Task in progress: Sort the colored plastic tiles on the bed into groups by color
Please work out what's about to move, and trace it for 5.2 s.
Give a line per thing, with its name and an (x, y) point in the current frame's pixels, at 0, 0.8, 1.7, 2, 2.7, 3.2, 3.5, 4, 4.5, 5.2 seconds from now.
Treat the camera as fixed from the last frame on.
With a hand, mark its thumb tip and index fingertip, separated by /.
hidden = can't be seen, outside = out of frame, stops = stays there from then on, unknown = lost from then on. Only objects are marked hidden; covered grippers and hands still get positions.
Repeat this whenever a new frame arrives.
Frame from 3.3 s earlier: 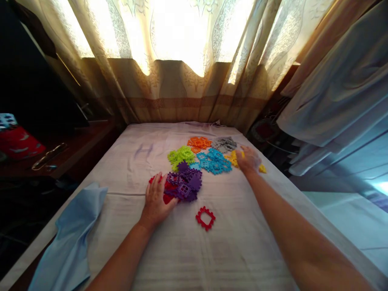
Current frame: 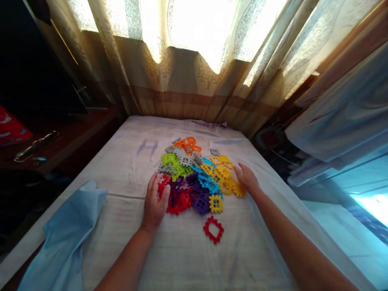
pile of colored plastic tiles: (195, 178) (181, 180) (174, 174) (173, 175) (169, 178) (164, 183) (165, 176) (165, 176) (160, 176) (173, 179)
left hand: (166, 185)/(163, 174) (168, 186)/(161, 172) (152, 183)/(146, 171) (151, 182)/(144, 171) (153, 182)/(140, 171) (152, 180)/(140, 169) (151, 180)/(146, 169) (150, 181)/(151, 173) (135, 178)/(128, 169) (138, 176)/(130, 166)
right hand: (234, 166)/(235, 163) (202, 210)/(206, 183) (215, 149)/(221, 149) (183, 154)/(185, 152) (163, 145)/(169, 146) (162, 193)/(160, 174) (173, 218)/(168, 187) (185, 145)/(187, 142) (146, 155)/(153, 145) (166, 173)/(160, 161)

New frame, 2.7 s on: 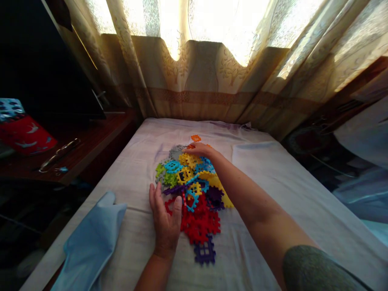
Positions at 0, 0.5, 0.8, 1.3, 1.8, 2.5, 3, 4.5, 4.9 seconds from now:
pile of colored plastic tiles: (191, 192) (189, 207) (189, 197) (187, 191) (182, 193) (197, 197) (198, 192) (190, 187) (185, 189)
left hand: (176, 200)/(160, 185) (174, 197)/(160, 183) (174, 198)/(167, 183) (172, 199)/(172, 187) (155, 194)/(148, 182) (158, 192)/(150, 179) (191, 205)/(181, 182) (179, 219)/(172, 201) (148, 173)/(140, 168)
right hand: (182, 152)/(187, 153) (188, 217)/(183, 190) (199, 245)/(193, 205) (208, 153)/(210, 148) (167, 166)/(173, 154) (188, 187)/(181, 172) (210, 188)/(216, 175) (215, 196)/(214, 183) (216, 169)/(217, 163)

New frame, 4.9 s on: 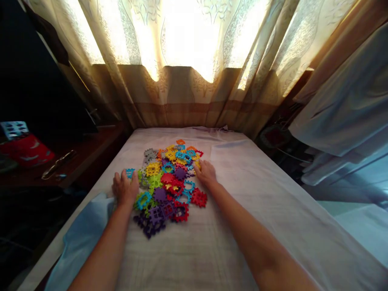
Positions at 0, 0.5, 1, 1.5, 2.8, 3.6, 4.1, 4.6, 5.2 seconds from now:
pile of colored plastic tiles: (168, 184) (168, 189) (169, 197) (171, 196) (175, 198) stops
red plastic tile: hidden hidden hidden hidden hidden hidden (226, 212) (247, 207) (256, 210)
left hand: (136, 174)/(130, 171) (142, 172)/(140, 167) (150, 174)/(145, 165) (164, 198)/(154, 179) (170, 252)/(172, 245) (167, 250)/(175, 240) (165, 250)/(169, 240) (164, 249)/(168, 238) (165, 248)/(166, 237)
right hand: (195, 166)/(197, 162) (181, 142)/(186, 140) (157, 175)/(156, 165) (182, 205)/(181, 188) (239, 216)/(243, 208) (204, 222)/(203, 208) (223, 215)/(224, 204) (243, 208)/(242, 200) (216, 212)/(212, 199)

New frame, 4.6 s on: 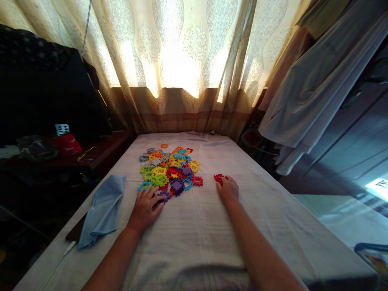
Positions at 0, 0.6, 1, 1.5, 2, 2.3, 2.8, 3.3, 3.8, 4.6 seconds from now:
red window tile: (197, 181) (195, 180) (196, 182) (205, 181) (223, 178) stops
right hand: (219, 182)/(219, 178) (199, 184)/(197, 177) (197, 186)/(197, 182) (203, 183)/(207, 178) (220, 179)/(225, 177) (220, 181)/(221, 177) (174, 191)/(173, 181) (186, 189)/(184, 189) (171, 197)/(176, 188) (173, 189)/(173, 188)

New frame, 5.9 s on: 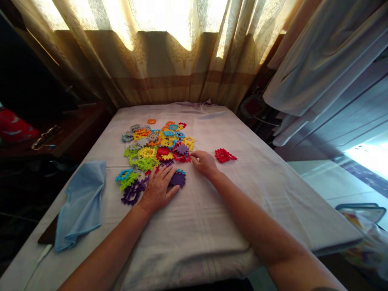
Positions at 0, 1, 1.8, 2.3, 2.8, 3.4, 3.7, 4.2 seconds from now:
light blue cloth: (82, 202) (82, 202) (82, 202) (82, 202) (84, 200) (68, 220) (70, 220) (76, 218)
red plastic tile: (185, 158) (198, 158) (218, 149) stops
left hand: (177, 186)/(176, 170) (176, 187)/(175, 168) (175, 186)/(174, 169) (117, 176)/(116, 174) (77, 205)/(73, 212) (101, 183)/(91, 180) (97, 181)/(89, 180) (105, 184)/(104, 178)
right hand: (190, 159)/(186, 158) (199, 160)/(203, 156) (210, 149)/(211, 146) (186, 158)/(183, 157) stops

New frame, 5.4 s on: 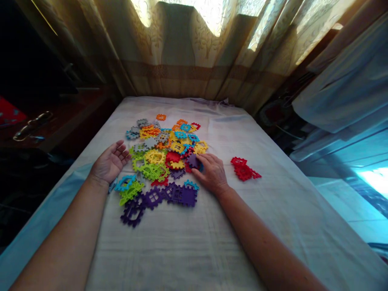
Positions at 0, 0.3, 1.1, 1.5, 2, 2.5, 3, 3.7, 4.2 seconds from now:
red plastic tile: (189, 167) (189, 167) (189, 167) (193, 161) (250, 161) (244, 166) (244, 166) hidden hidden
red plastic tile: hidden hidden hidden hidden hidden hidden (189, 153) (219, 150) (234, 161)
solid purple tile: (193, 161) (193, 159) (197, 160) (199, 162) stops
right hand: (193, 169)/(195, 157) (194, 168)/(195, 157) (190, 172)/(190, 167) (199, 163)/(195, 160) (255, 156)/(251, 158) (250, 156)/(247, 156) (193, 157)/(191, 157) (220, 154)/(218, 154) (237, 164)/(236, 164)

